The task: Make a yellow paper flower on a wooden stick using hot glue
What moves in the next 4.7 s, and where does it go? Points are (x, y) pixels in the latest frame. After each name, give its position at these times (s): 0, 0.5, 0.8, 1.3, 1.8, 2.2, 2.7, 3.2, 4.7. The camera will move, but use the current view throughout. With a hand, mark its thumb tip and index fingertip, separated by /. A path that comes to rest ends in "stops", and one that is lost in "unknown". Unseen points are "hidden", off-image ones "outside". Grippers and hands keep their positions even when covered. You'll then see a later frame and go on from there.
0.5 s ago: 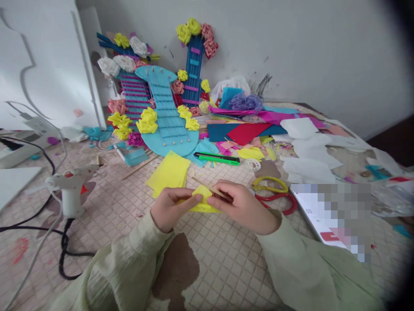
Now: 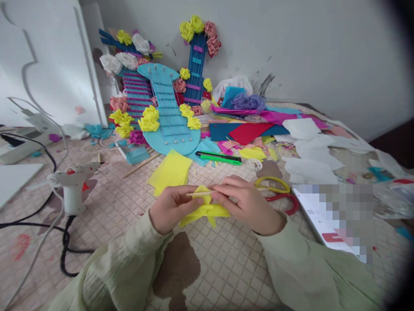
yellow paper flower: (205, 208) (206, 212) (205, 213) (206, 213) (206, 210) (207, 210) (206, 209) (205, 209) (201, 195)
wooden stick: (204, 194) (203, 195) (202, 195) (204, 197) (206, 195) (208, 194) (210, 193) (211, 194) (214, 189)
left hand: (206, 201)/(212, 193) (207, 200)/(214, 197) (207, 198)/(212, 196) (209, 203)/(215, 198) (212, 205)/(212, 194) (212, 205)/(216, 198) (207, 197)/(212, 197) (208, 197)/(214, 195) (202, 196)/(200, 183)

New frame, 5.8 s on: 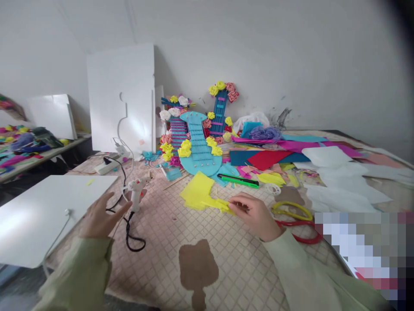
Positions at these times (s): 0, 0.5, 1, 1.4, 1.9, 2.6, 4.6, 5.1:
yellow paper flower: (211, 204) (216, 204) (215, 204) (216, 204) (216, 204) (215, 205) (273, 205) (298, 218)
wooden stick: (230, 204) (232, 203) (234, 206) (234, 206) (234, 205) (232, 206) (302, 215) (323, 226)
white hot glue gun: (135, 191) (149, 206) (169, 227) (202, 247) (202, 247) (199, 245) hidden hidden
right hand: (232, 205)/(229, 206) (232, 204)/(229, 205) (231, 205)/(228, 206) (232, 206)/(228, 207) (232, 206)/(228, 207) (231, 207)/(227, 208) (292, 209)/(284, 206) (317, 228)/(311, 223)

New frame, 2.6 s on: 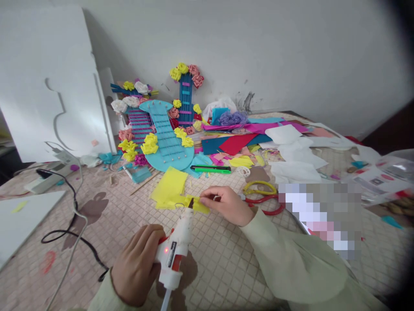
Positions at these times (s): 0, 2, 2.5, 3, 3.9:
yellow paper flower: (185, 203) (241, 190) (264, 197) (204, 211) (190, 199)
wooden stick: (204, 199) (266, 194) (284, 200) (226, 208) (205, 191)
white hot glue gun: (175, 248) hidden hidden (72, 205) (79, 204)
right hand: (202, 200)/(199, 203) (257, 191)/(251, 188) (279, 203)/(275, 198) (221, 209)/(218, 210) (201, 193)/(199, 194)

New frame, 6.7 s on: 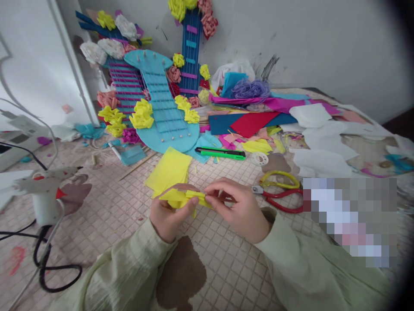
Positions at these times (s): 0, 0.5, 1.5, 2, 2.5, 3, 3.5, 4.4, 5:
yellow paper flower: (186, 198) (187, 198) (194, 202) (203, 216) (204, 219) (202, 219) (201, 216) (205, 239) (225, 199)
wooden stick: (215, 197) (217, 199) (229, 178) (221, 191) (239, 208) (243, 208) (248, 209) (243, 227) (266, 175)
left hand: (196, 198)/(198, 194) (196, 198)/(199, 193) (196, 198)/(194, 182) (216, 226)/(210, 196) (208, 223)/(208, 209) (209, 226)/(207, 209) (210, 224)/(206, 208) (207, 228)/(205, 226) (240, 198)/(237, 186)
right hand: (211, 198)/(206, 195) (210, 198)/(207, 194) (220, 189)/(216, 179) (211, 219)/(212, 207) (218, 234)/(207, 212) (219, 225)/(210, 214) (220, 215)/(210, 207) (221, 234)/(218, 227) (230, 198)/(226, 178)

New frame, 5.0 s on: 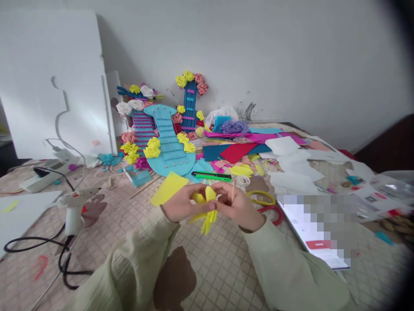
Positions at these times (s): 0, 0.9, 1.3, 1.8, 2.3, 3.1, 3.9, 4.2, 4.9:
yellow paper flower: (207, 207) (199, 203) (199, 202) (198, 202) (198, 204) (194, 214) (193, 214) (193, 215) (197, 218)
wooden stick: (234, 190) (231, 193) (231, 193) (230, 194) (202, 203) (196, 199) (195, 198) (194, 200) (204, 201)
left hand: (215, 205)/(216, 198) (203, 204)/(198, 207) (201, 205)/(196, 208) (202, 203)/(192, 209) (202, 204)/(201, 197) (201, 202)/(200, 199) (201, 201)/(200, 199) (201, 200)/(200, 200) (203, 205)/(203, 201)
right hand: (211, 206)/(209, 193) (208, 201)/(205, 188) (207, 203)/(205, 191) (207, 202)/(206, 191) (209, 202)/(211, 204) (214, 200)/(202, 194) (216, 201)/(201, 199) (212, 202)/(200, 201) (208, 201)/(205, 194)

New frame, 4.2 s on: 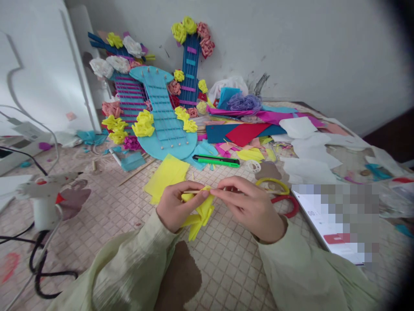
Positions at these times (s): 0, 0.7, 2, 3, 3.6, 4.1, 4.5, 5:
yellow paper flower: (199, 211) (203, 214) (201, 208) (201, 197) (202, 192) (202, 189) (205, 193) (207, 194)
wooden stick: (201, 192) (214, 194) (213, 193) (211, 193) (212, 189) (211, 190) (212, 195) (208, 199)
left hand: (208, 192)/(206, 191) (212, 198)/(209, 192) (209, 194)/(208, 186) (208, 196)/(205, 180) (209, 195)/(203, 176) (205, 190)/(200, 176) (209, 195)/(206, 180) (208, 200)/(209, 183)
right hand: (224, 195)/(209, 193) (220, 194)/(215, 185) (216, 195)/(211, 185) (217, 194)/(212, 182) (220, 189)/(220, 177) (219, 191)/(213, 180) (217, 191)/(218, 197) (216, 194)/(218, 199)

